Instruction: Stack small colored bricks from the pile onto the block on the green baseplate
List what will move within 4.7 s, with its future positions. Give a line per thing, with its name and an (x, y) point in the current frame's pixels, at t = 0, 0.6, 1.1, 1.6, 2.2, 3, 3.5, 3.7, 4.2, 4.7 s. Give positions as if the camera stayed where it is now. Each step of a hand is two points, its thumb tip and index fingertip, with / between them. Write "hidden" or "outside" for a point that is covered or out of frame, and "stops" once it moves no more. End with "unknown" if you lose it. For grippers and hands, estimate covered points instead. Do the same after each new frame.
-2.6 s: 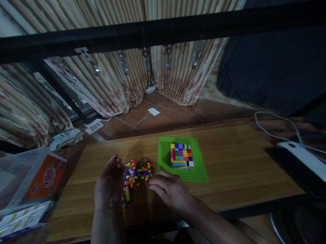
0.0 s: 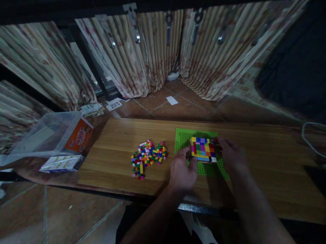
small magenta brick: hidden hidden hidden hidden (218, 145) (216, 143) (213, 142) (212, 142) (212, 141) (210, 140)
left hand: (195, 158)/(193, 150) (132, 134)/(136, 134) (139, 134)/(141, 135) (150, 134)/(151, 135) (157, 135)/(157, 134) (172, 138)/(170, 139) (174, 139)/(172, 139) (175, 140)/(173, 140) (184, 147)/(184, 147) (188, 151)/(189, 151)
right hand: (218, 137)/(215, 140) (159, 167)/(156, 166) (159, 167)/(158, 169) (161, 166)/(154, 167) (225, 138)/(226, 138) (219, 140)/(219, 141) (213, 142)/(212, 145) (213, 143)/(211, 145) (214, 142)/(213, 144) (211, 139)/(212, 144)

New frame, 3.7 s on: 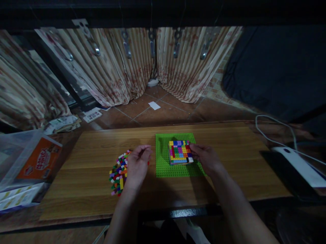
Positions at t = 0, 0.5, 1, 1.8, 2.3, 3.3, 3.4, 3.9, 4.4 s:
left hand: (153, 148)/(152, 148) (163, 154)/(164, 153) (167, 156)/(169, 157) (170, 159)/(171, 158) (169, 158)/(171, 156) (172, 161)/(168, 148) (172, 163)/(167, 146) (176, 161)/(168, 144) (181, 155)/(167, 143)
right hand: (188, 145)/(188, 147) (190, 144)/(190, 146) (187, 142)/(189, 146) (185, 142)/(187, 144) (190, 138)/(188, 141) (186, 140)/(187, 147) (184, 141)/(186, 147) (182, 142)/(182, 146) (180, 145)/(179, 137)

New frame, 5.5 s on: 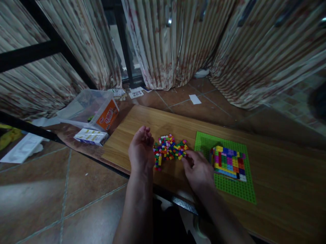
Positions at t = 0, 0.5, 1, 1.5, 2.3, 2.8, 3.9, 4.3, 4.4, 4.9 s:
blue brick: hidden hidden hidden hidden (173, 146) (183, 144) (249, 152) (249, 157) (247, 158) (243, 156)
left hand: (146, 130)/(145, 128) (147, 133)/(147, 129) (146, 132)/(147, 129) (147, 132)/(147, 129) (151, 132)/(152, 129) (165, 134)/(167, 131) (213, 152)/(211, 150) (215, 155)/(212, 150) (215, 155)/(212, 150) (217, 158)/(215, 153)
right hand: (186, 158)/(184, 153) (181, 160)/(177, 155) (172, 147)/(174, 141) (170, 145)/(171, 142) (173, 147)/(167, 143) (183, 146)/(178, 139) (252, 157)/(249, 152) (251, 161)/(248, 157) (251, 162)/(247, 158) (249, 160)/(242, 158)

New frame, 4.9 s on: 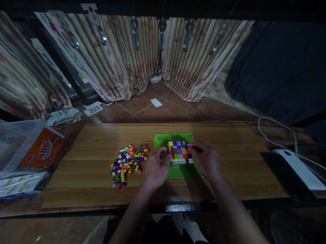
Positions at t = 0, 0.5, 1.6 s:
left hand: (169, 155)/(169, 150) (172, 153)/(172, 149) (197, 162)/(189, 147)

